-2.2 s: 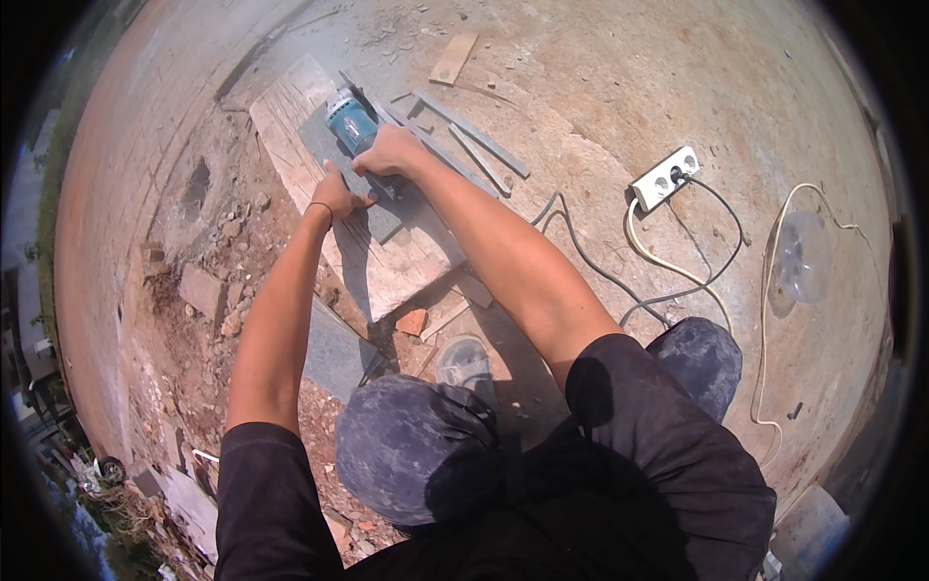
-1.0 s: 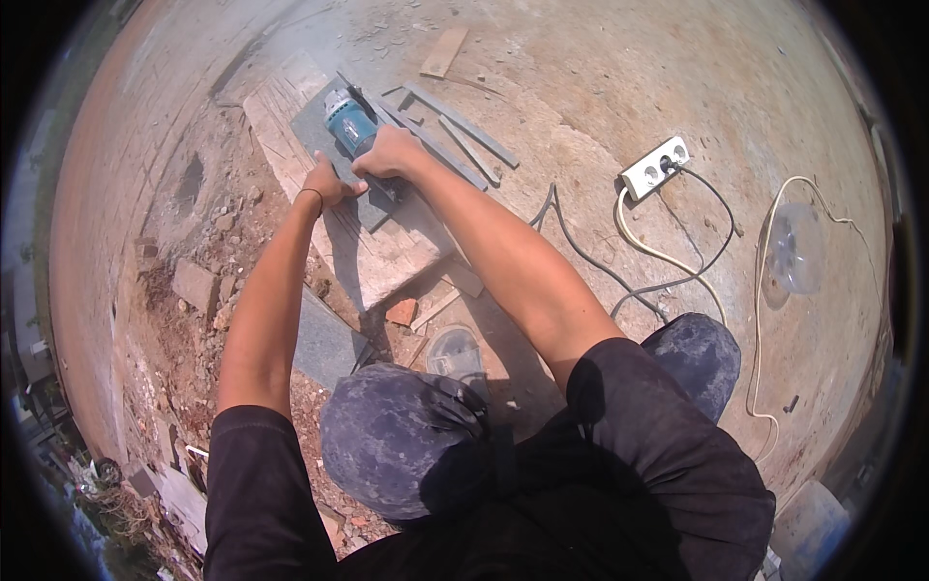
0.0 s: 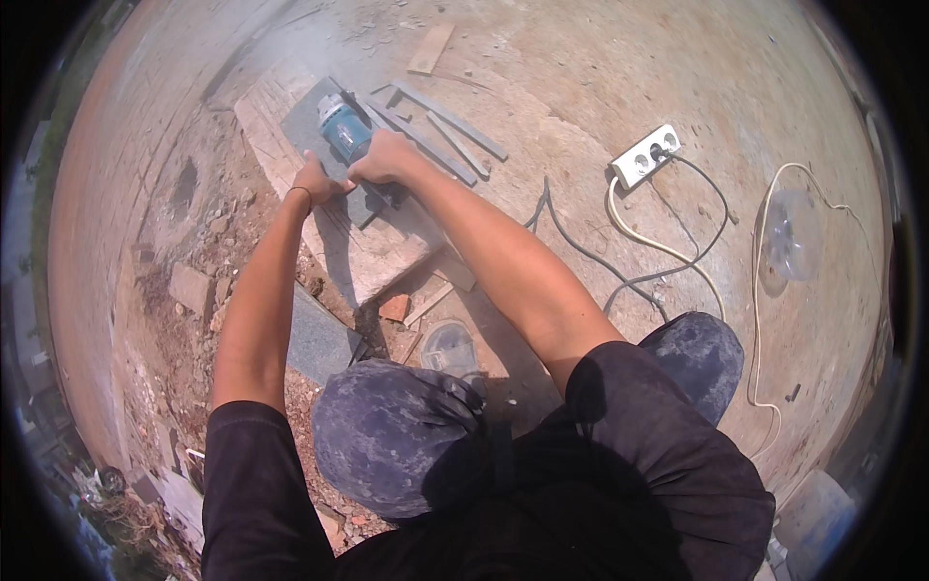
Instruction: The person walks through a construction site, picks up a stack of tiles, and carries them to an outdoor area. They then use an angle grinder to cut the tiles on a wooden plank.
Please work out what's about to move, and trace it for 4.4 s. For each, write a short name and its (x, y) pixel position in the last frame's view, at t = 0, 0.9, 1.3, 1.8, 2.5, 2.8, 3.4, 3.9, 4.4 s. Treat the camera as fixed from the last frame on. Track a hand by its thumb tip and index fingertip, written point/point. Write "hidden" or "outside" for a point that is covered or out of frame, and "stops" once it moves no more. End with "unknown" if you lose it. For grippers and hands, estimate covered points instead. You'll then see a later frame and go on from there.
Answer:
teal angle grinder: (345, 135) (351, 145) (351, 144) (356, 145) (360, 152) (363, 152) (364, 161) (371, 164) (375, 168)
right hand: (352, 179)/(380, 155) (356, 192)/(385, 168) (354, 192)/(387, 171) (360, 198)/(388, 171) (368, 205)/(393, 177) (371, 205)/(397, 177) (374, 211)/(398, 181) (381, 216)/(404, 185) (383, 219)/(408, 191)

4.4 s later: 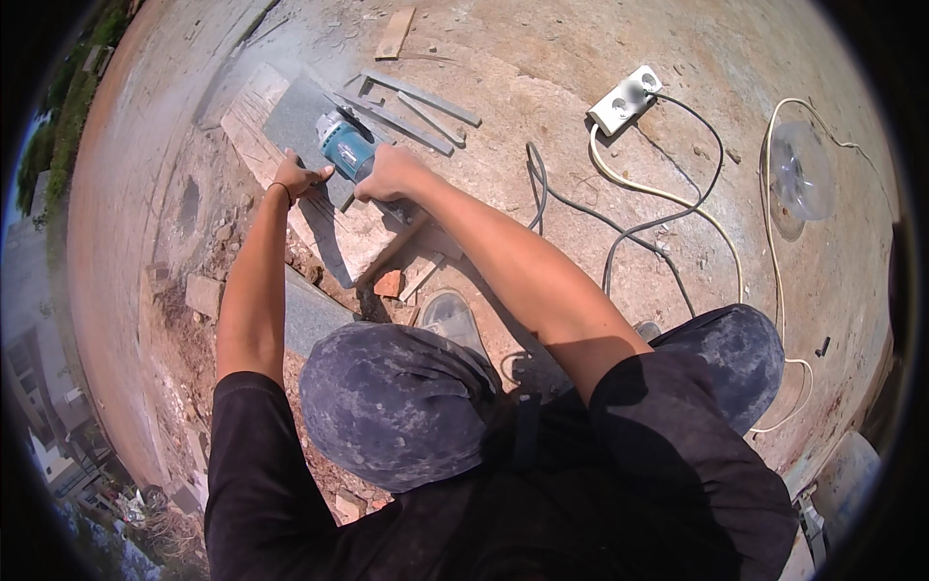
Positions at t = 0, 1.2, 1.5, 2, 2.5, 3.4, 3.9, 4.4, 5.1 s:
teal angle grinder: (350, 153) (357, 159) (361, 161) (366, 164) (368, 169) (389, 177) (503, 125) (524, 122) (499, 112)
grey stone tile: (311, 139) (312, 137) (315, 136) (316, 135) (316, 135) (313, 138) (319, 128) (319, 149) (285, 390)
left hand: (333, 166)/(295, 153) (330, 166)/(289, 152) (331, 167)/(290, 151) (331, 166)/(287, 151) (330, 166)/(286, 150) (334, 162)/(294, 146) (354, 120)/(295, 132) (351, 154)/(289, 153) (300, 382)/(306, 364)
right hand: (363, 198)/(387, 169) (370, 206)/(399, 176) (374, 205)/(403, 177) (379, 210)/(407, 182) (383, 215)/(409, 186) (407, 220)/(429, 187) (501, 176)/(519, 162) (522, 170)/(533, 158) (507, 151)/(519, 147)

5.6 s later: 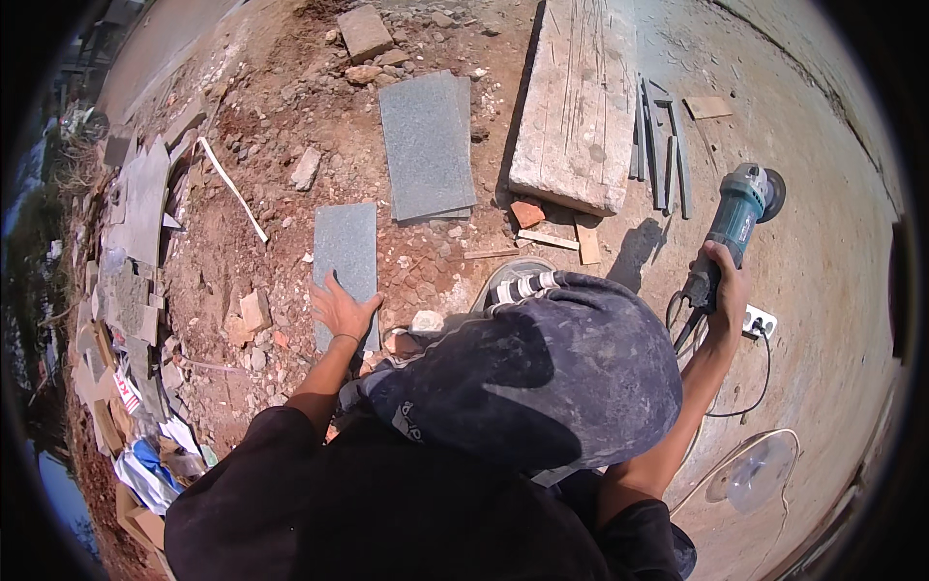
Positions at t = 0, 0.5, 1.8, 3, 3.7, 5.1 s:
teal angle grinder: (734, 222) (733, 232) (746, 244) (730, 222) (640, 66) (630, 46)
grey stone tile: (345, 273) (441, 199) stops
grey stone tile: (427, 145) (422, 144) (603, 112) (624, 115) (607, 111) (610, 107)
left hand: (374, 290)/(329, 268) (413, 150)/(399, 163) (568, 84)/(565, 86) (595, 95)/(578, 66) (590, 104)/(583, 69) (590, 104)/(582, 68)
right hand: (714, 243)/(711, 249) (715, 254)/(715, 259) (719, 269)/(722, 267) (704, 249)/(706, 246) (619, 90)/(647, 99) (606, 67)/(627, 79)

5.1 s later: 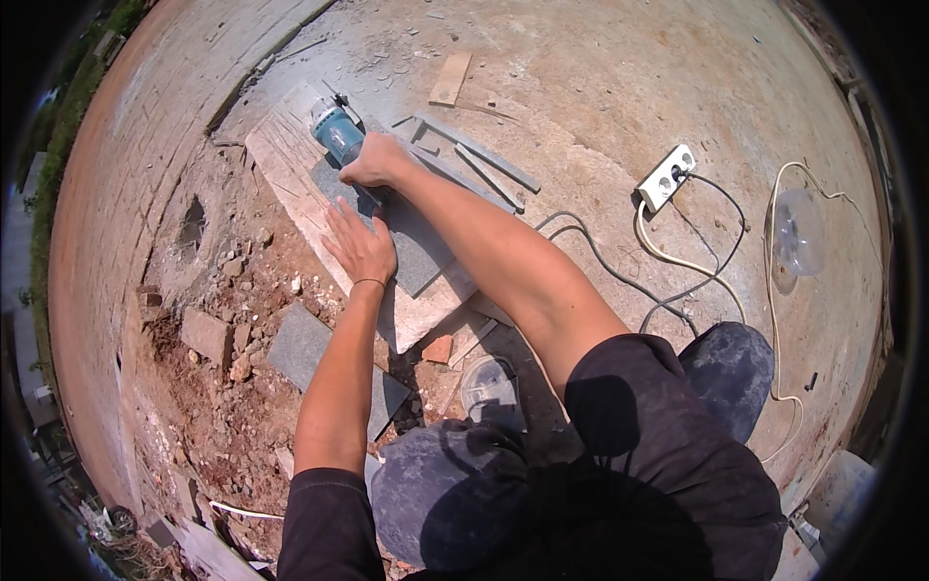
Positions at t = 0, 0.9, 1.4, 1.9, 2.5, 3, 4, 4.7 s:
teal angle grinder: (341, 137) (342, 138) (343, 140) (346, 142) (351, 145) (354, 148) (359, 155) (364, 160)
right hand: (347, 181)/(372, 159) (347, 183)/(371, 161) (350, 185)/(373, 162) (353, 188)/(376, 165) (357, 191)/(380, 168) (358, 195)/(384, 169) (365, 203)/(391, 180) (370, 209)/(396, 181)

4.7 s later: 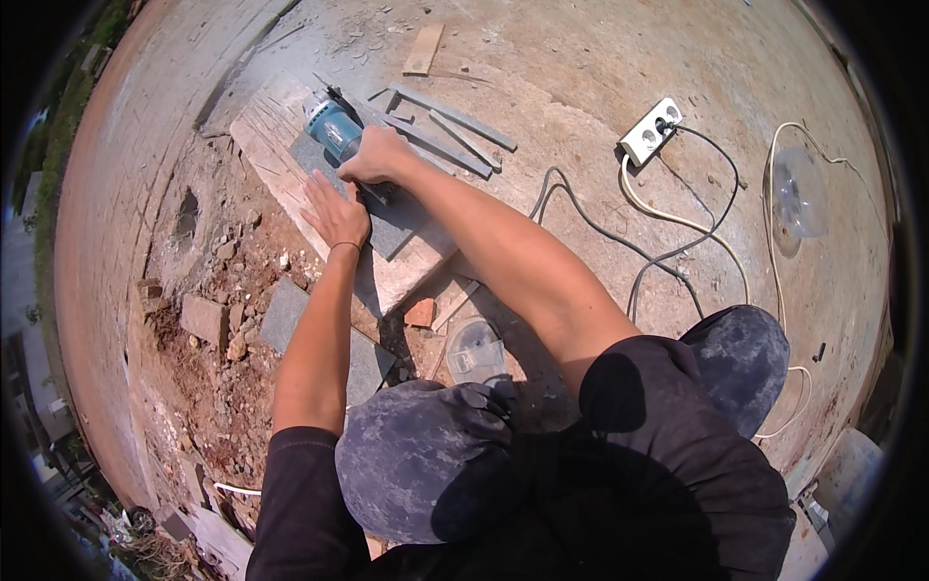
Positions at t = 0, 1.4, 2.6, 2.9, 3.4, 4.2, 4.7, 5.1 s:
teal angle grinder: (337, 132) (349, 142) (357, 150) (360, 152) (365, 160) (375, 169) (383, 176) (386, 180)
right hand: (344, 177)/(371, 150) (358, 190)/(384, 159) (366, 198)/(396, 168) (372, 203)/(398, 172) (375, 209)/(405, 176) (389, 223)/(415, 186) (395, 227)/(424, 192) (400, 231)/(428, 198)

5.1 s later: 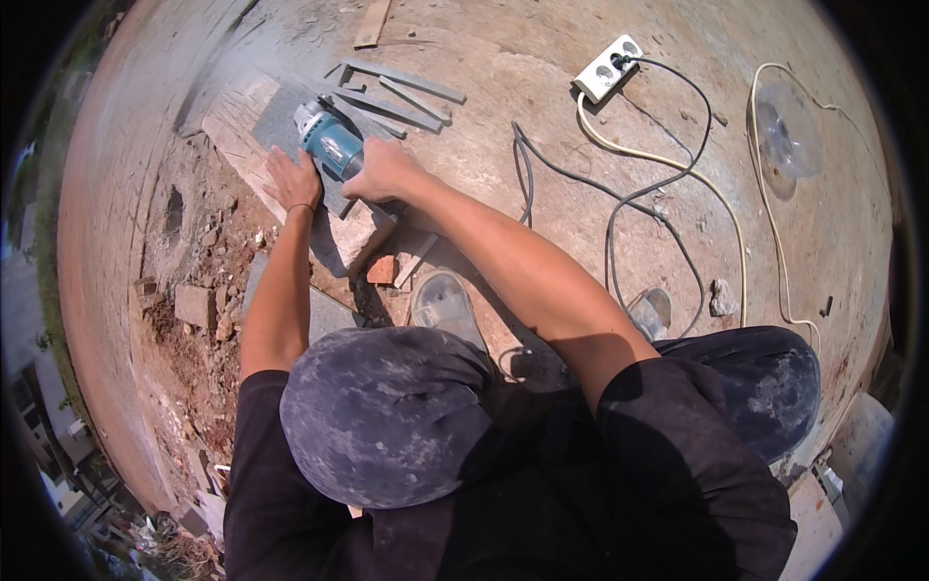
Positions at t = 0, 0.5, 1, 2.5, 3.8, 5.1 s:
teal angle grinder: (332, 147) (338, 151) (347, 156) (369, 172) (387, 183) (377, 175)
right hand: (348, 192)/(376, 158) (354, 198)/(381, 162) (364, 203)/(390, 167) (387, 222)/(411, 186) (412, 232)/(429, 198) (401, 222)/(419, 190)

